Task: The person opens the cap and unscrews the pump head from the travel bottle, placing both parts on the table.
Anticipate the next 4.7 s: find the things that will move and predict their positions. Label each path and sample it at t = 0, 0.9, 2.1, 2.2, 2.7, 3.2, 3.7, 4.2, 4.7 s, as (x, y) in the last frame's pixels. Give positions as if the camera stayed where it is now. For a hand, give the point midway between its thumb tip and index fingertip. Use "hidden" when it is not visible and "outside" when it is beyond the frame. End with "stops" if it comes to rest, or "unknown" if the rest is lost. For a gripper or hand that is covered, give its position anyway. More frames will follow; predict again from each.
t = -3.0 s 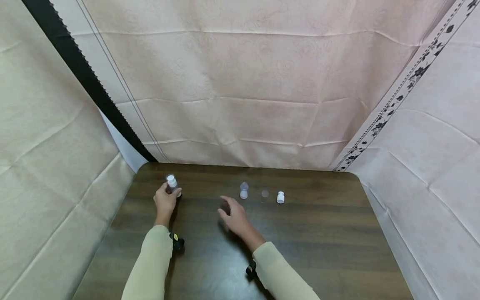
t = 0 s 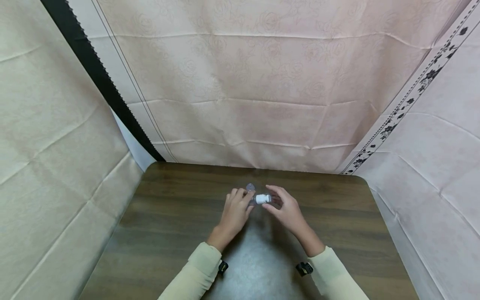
clear travel bottle: (251, 201) (257, 203) (260, 209) (256, 210) (247, 205) stops
white pump head: (262, 199) (269, 203) (271, 209) (266, 209) (258, 203) (254, 201) stops
clear plastic cap: (267, 198) (274, 203) (277, 209) (278, 210) (276, 204) (278, 207) (274, 211) (269, 212) (269, 211)
left hand: (253, 199) (257, 201) (260, 209) (258, 208) (248, 204) stops
right hand: (262, 196) (265, 202) (270, 209) (271, 209) (274, 206) (274, 208) (269, 210) (266, 212) (264, 213)

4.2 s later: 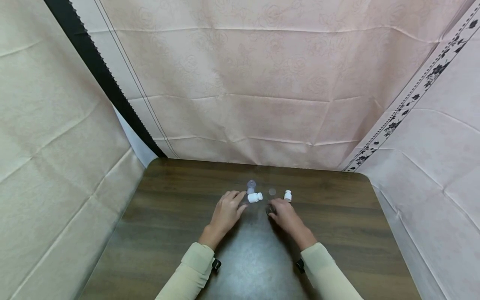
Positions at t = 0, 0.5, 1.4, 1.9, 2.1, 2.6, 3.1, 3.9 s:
clear travel bottle: (244, 201) (244, 201) (255, 203) (265, 208) (267, 209) stops
white pump head: (255, 197) (256, 197) (266, 201) (275, 208) (278, 209) stops
left hand: (245, 200) (246, 200) (255, 203) (263, 207) (265, 208) stops
right hand: (267, 209) (265, 210) (274, 204) (274, 204) (273, 206) (274, 208) (273, 209) (276, 202)

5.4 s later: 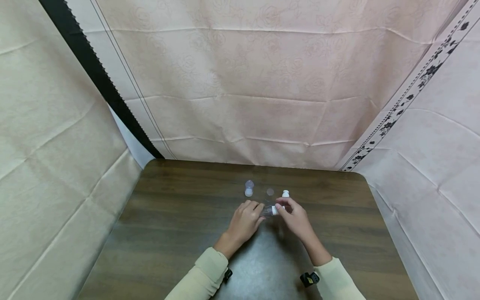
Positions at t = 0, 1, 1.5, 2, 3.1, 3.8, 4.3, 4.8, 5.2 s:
clear travel bottle: (265, 211) (266, 210) (266, 211) (265, 211) (264, 210) (259, 208) (256, 207) stops
white pump head: (276, 210) (278, 207) (276, 209) (278, 209) (284, 202) (291, 203) (290, 210) (289, 216) (288, 216)
left hand: (263, 212) (262, 211) (262, 211) (262, 211) (261, 211) (256, 209) (254, 208) stops
right hand: (274, 203) (273, 205) (275, 206) (273, 208) (282, 201) (290, 204) (289, 210) (288, 215) (287, 215)

